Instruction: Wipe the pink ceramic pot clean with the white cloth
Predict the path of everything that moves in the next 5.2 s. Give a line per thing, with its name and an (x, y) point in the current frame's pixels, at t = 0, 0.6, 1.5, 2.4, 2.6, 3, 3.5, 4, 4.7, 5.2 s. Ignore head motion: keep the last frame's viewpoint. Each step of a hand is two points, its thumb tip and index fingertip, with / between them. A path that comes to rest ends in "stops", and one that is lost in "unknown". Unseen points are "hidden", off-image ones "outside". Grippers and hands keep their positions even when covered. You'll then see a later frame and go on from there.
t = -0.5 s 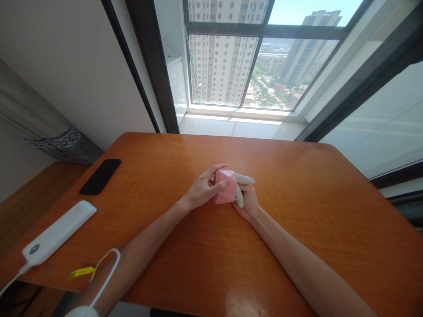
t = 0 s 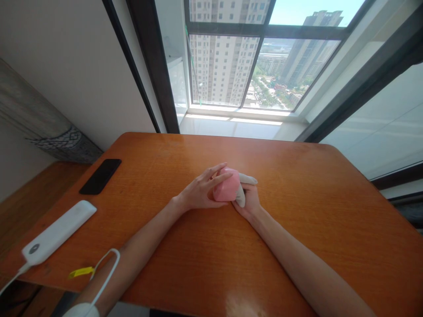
left hand: (226, 204)/(232, 173) (232, 203)/(230, 170) (225, 175)/(219, 185) (224, 210)/(227, 173) (223, 211)/(226, 173) (224, 212)/(224, 172) (224, 212)/(223, 173) (225, 211)/(221, 172) (226, 204)/(219, 171) (225, 198)/(219, 174)
right hand: (233, 184)/(234, 183) (233, 187)/(236, 189) (229, 190)/(230, 192) (233, 185)/(233, 183) (232, 186)/(234, 185) (231, 188)/(233, 188) (230, 189)/(232, 188) stops

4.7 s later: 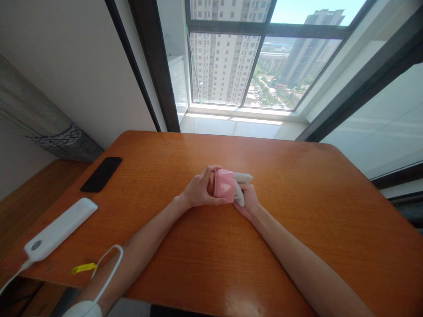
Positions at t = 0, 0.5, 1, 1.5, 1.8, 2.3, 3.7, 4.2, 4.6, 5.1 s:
left hand: (227, 203)/(220, 169) (226, 196)/(220, 172) (224, 188)/(219, 174) (222, 175)/(213, 182) (219, 171)/(213, 185) (217, 207)/(224, 172) (227, 204)/(225, 172) (227, 189)/(224, 174) (220, 171)/(222, 181) (219, 212)/(226, 177)

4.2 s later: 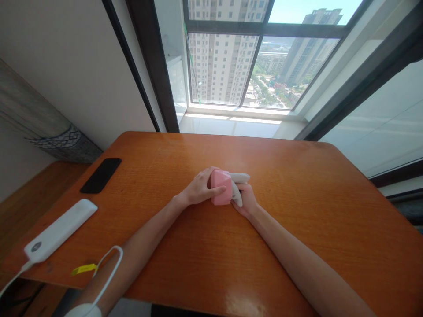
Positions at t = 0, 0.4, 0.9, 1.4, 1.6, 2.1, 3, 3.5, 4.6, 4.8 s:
left hand: (226, 189)/(223, 174) (219, 171)/(221, 181) (219, 212)/(225, 176) (224, 208)/(228, 176) (225, 206)/(228, 176) (222, 186)/(222, 174) (213, 193)/(218, 167) (224, 207)/(227, 175) (224, 181)/(221, 177) (221, 173)/(216, 182)

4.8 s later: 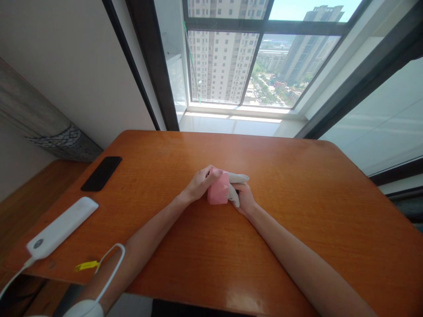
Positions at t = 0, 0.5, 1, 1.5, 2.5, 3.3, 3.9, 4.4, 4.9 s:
pink faceted ceramic pot: (218, 187) (218, 188) (219, 193) (219, 190) (228, 182) stops
white cloth: (235, 186) (234, 187) (235, 188) (234, 187) (243, 182) stops
left hand: (221, 170)/(216, 180) (219, 165)/(224, 174) (212, 168)/(211, 182) (207, 165)/(214, 162) (214, 191)/(225, 169) (220, 195)/(227, 166) (226, 202)/(225, 164) (229, 205)/(224, 164) (228, 204)/(222, 167)
right hand: (227, 187)/(228, 189) (226, 188)/(228, 190) (224, 189)/(225, 190) (225, 187)/(225, 187) (233, 179)/(233, 179) (233, 180)/(235, 181) stops

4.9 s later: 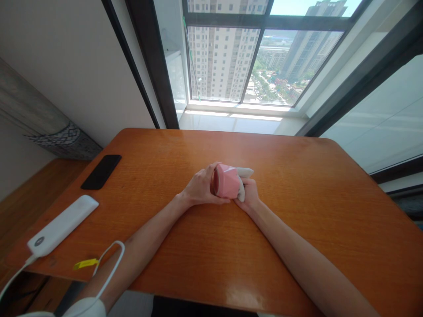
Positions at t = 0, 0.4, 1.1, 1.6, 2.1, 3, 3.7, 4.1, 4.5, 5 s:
left hand: (228, 202)/(222, 165) (228, 201)/(223, 165) (226, 196)/(223, 168) (227, 192)/(223, 169) (228, 207)/(223, 158) (227, 200)/(222, 163) (226, 194)/(222, 168) (227, 198)/(222, 159) (227, 202)/(224, 160) (226, 198)/(223, 163)

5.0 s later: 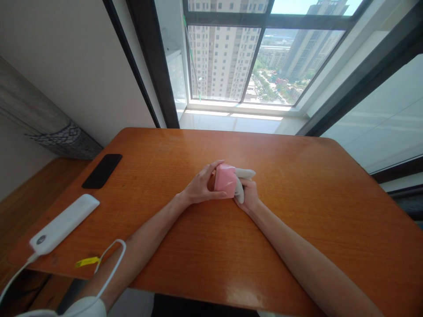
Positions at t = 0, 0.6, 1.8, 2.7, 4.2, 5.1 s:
left hand: (227, 197)/(224, 162) (223, 186)/(224, 165) (225, 193)/(222, 164) (226, 201)/(222, 157) (223, 195)/(222, 157) (224, 190)/(222, 166)

